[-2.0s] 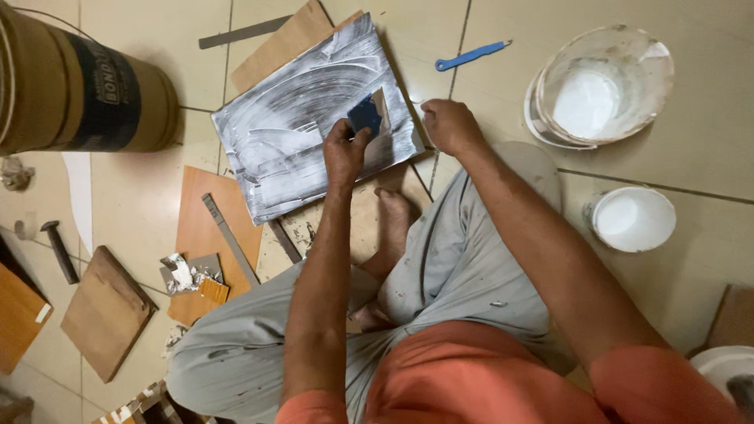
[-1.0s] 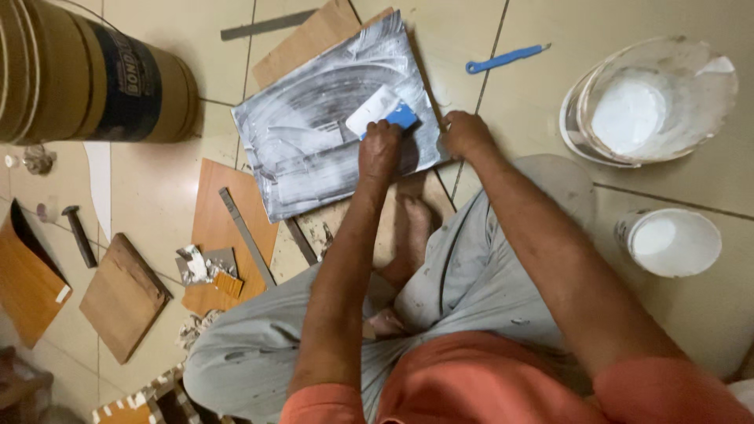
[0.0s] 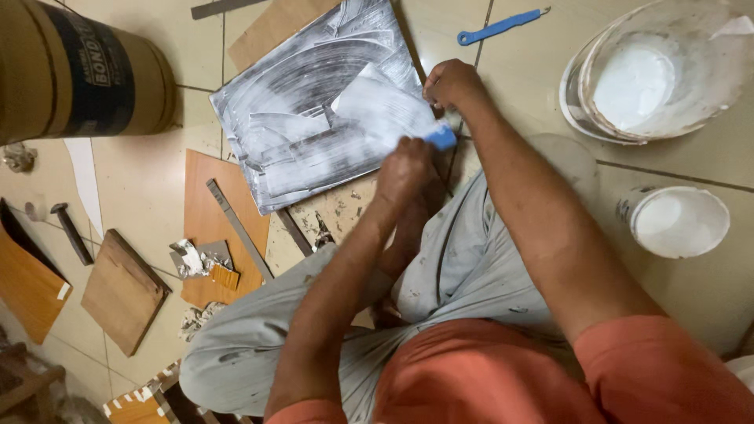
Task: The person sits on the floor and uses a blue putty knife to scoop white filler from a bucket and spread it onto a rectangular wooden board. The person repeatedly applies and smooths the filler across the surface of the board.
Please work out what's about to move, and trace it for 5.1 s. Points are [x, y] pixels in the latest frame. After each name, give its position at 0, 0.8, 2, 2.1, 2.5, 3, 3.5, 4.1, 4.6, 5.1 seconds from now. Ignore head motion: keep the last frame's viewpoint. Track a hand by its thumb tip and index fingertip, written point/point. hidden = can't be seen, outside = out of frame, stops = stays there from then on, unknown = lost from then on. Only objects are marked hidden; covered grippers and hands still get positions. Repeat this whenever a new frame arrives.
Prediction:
blue putty knife: [438, 138] [436, 167] [375, 72] [333, 82] [232, 153] [361, 34] [261, 76] outside [296, 31] [325, 69]
left hand: [426, 161]/[428, 156] [432, 191]/[441, 177] [370, 79]/[365, 78] [329, 86]/[327, 86] [232, 155]/[232, 159] [369, 50]/[373, 41] [275, 72]/[265, 80] outside [303, 28]/[296, 36] [324, 73]/[321, 76]
right hand: [423, 98]/[425, 94] [417, 92]/[420, 89] [429, 86]/[434, 82] [430, 87]/[437, 82] [432, 88]/[437, 80] [433, 85]/[427, 67] [427, 94]/[421, 72] [436, 90]/[430, 76] [433, 94]/[424, 79] [429, 80]/[421, 72]

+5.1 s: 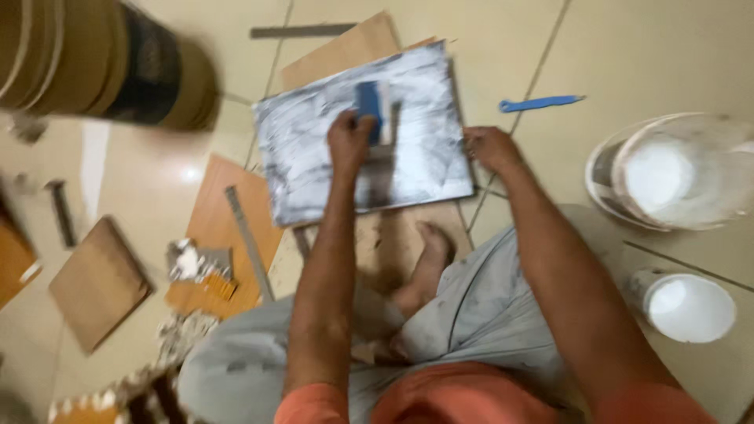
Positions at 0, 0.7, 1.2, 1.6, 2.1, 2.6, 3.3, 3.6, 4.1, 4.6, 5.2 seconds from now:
blue putty knife: [372, 111] [273, 195] [311, 169] [320, 191] [316, 214] [328, 217] [330, 218] [333, 217] [326, 211] [438, 299] [643, 245]
dark laminate sheet coated in white: [364, 140] [366, 136] [369, 137] [371, 133] [409, 107] [558, 19] [586, 38] stops
white filler bucket: [674, 172] [674, 172] [674, 172] [674, 172] [674, 172] [674, 172] [674, 172] [674, 172] [666, 130] [624, 319] [599, 313]
left hand: [371, 114]/[367, 116] [268, 192]/[269, 197] [311, 168]/[306, 168] [317, 192]/[312, 198] [311, 219]/[305, 215] [324, 220]/[323, 224] [323, 224]/[322, 217] [326, 219]/[330, 212] [317, 218]/[319, 209] [419, 322]/[415, 307] [612, 283]/[617, 282]
right hand: [463, 138]/[456, 129] [468, 127]/[462, 124] [474, 127]/[466, 122] [456, 111]/[439, 113] [504, 82]/[483, 82] [635, 39]/[618, 23] [597, 158]/[668, 124] outside [732, 110]/outside [751, 295]/[748, 262] [718, 310]/[698, 270]

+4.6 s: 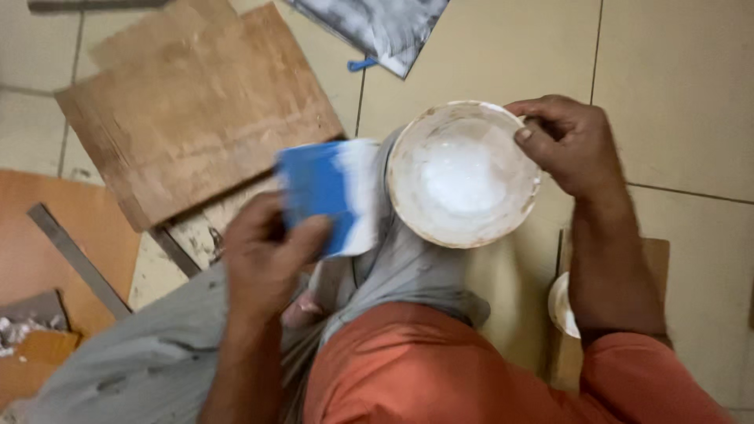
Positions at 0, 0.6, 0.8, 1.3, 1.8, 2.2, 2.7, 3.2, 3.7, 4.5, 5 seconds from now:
blue putty knife: [328, 197] [461, 136] [465, 142] [482, 186] [473, 178] [442, 178] [290, 104] [229, 129] [251, 172] [456, 203] [440, 192]
white filler bucket: [463, 174] [449, 179] [449, 190] [442, 199] [428, 206] [439, 189] [443, 176] [469, 197] [454, 191] [420, 211] [404, 223]
left hand: [316, 222]/[309, 213] [452, 171]/[455, 172] [451, 170]/[454, 172] [454, 191]/[457, 191] [446, 196]/[452, 189] [420, 194]/[417, 180] [288, 135]/[282, 114] [244, 143]/[240, 143] [256, 187]/[253, 184] [430, 204]/[424, 202] [423, 212]/[426, 208]
right hand: [519, 129]/[513, 112] [508, 148]/[492, 128] [506, 160]/[492, 136] [501, 165]/[486, 143] [490, 175]/[475, 153] [501, 160]/[486, 140] [502, 145]/[493, 126] [527, 172]/[510, 164] [514, 175]/[505, 167] [474, 200]/[472, 171] [457, 211]/[458, 182]

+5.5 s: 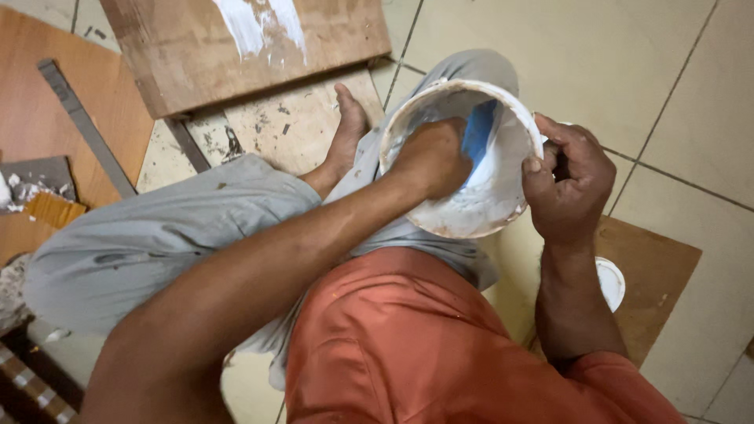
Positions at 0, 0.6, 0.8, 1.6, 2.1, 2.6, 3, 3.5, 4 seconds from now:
blue putty knife: [478, 137] [359, 31] outside [279, 86] [183, 68] [183, 68] [173, 74] [169, 93] [183, 53]
white filler bucket: [461, 158] [487, 130] [494, 132] [565, 88] [566, 23] [501, 18] stops
left hand: [462, 155]/[465, 143] [347, 80]/[344, 64] outside [254, 99]/[256, 98] [180, 80]/[170, 73] [175, 71]/[170, 70] [176, 80]/[163, 86] [176, 103]/[156, 113] [186, 67]/[165, 64]
right hand: [531, 156]/[539, 127] [559, 131]/[555, 106] [568, 145]/[563, 122] [595, 114]/[592, 103] [580, 35]/[582, 30] [550, 10]/outside [358, 34]/[361, 20] [365, 63]/[374, 44] [361, 58]/[371, 41]

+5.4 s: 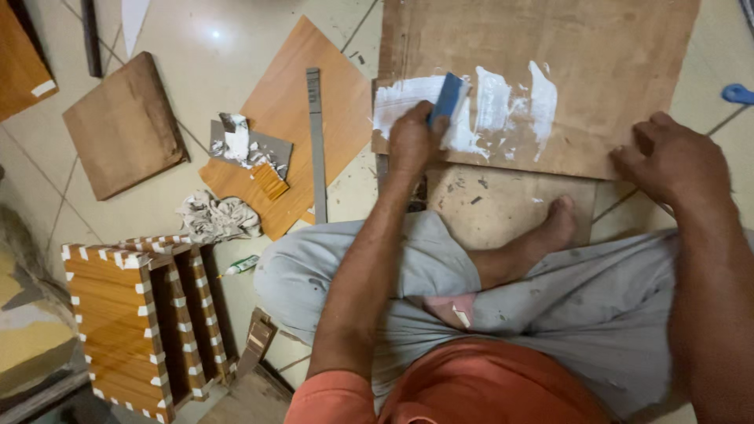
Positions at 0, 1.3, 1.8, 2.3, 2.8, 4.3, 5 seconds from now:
blue putty knife: [448, 100] [559, 86] [411, 102] [578, 150] [441, 127] [557, 153] [452, 141]
left hand: [443, 118]/[434, 114] [540, 121]/[548, 115] [410, 130]/[400, 118] [542, 177]/[543, 171] [433, 145]/[435, 142] [540, 186]/[538, 182] [437, 168]/[442, 162]
right hand: [613, 152]/[638, 139] [653, 128]/[668, 106] [643, 123]/[645, 109] [642, 126]/[653, 100] [636, 127]/[648, 107] [632, 125]/[638, 112] [628, 134]/[642, 106]

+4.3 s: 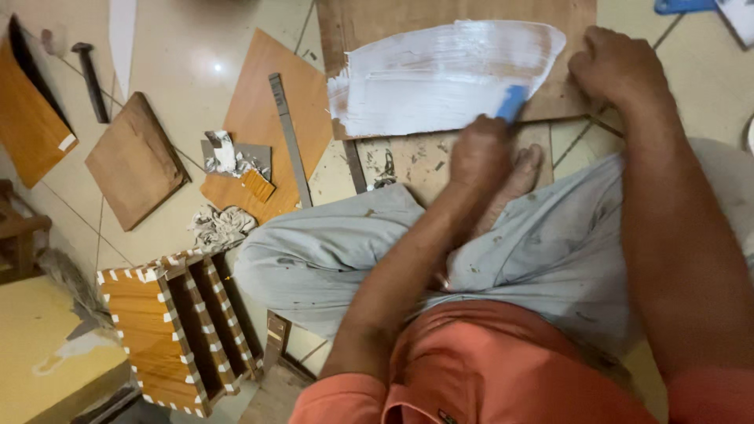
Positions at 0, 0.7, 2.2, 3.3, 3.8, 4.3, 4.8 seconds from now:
blue putty knife: [511, 104] [411, 114] [510, 91] [495, 91] [422, 135] [364, 134] [353, 125]
rectangular wooden board: [457, 47] [457, 47] [457, 47] [452, 28] [450, 35] [448, 42] [448, 46]
left hand: [502, 140]/[500, 136] [403, 143]/[406, 135] [494, 118]/[495, 114] [468, 109]/[475, 104] [422, 146]/[423, 149] [358, 136]/[361, 133] [325, 133]/[330, 135]
right hand: [578, 59]/[587, 46] [576, 70]/[589, 39] [587, 43]/[605, 17] [572, 12]/[569, 21] [561, 24]/[570, 23] [569, 24]/[591, 15] [573, 30]/[585, 26]

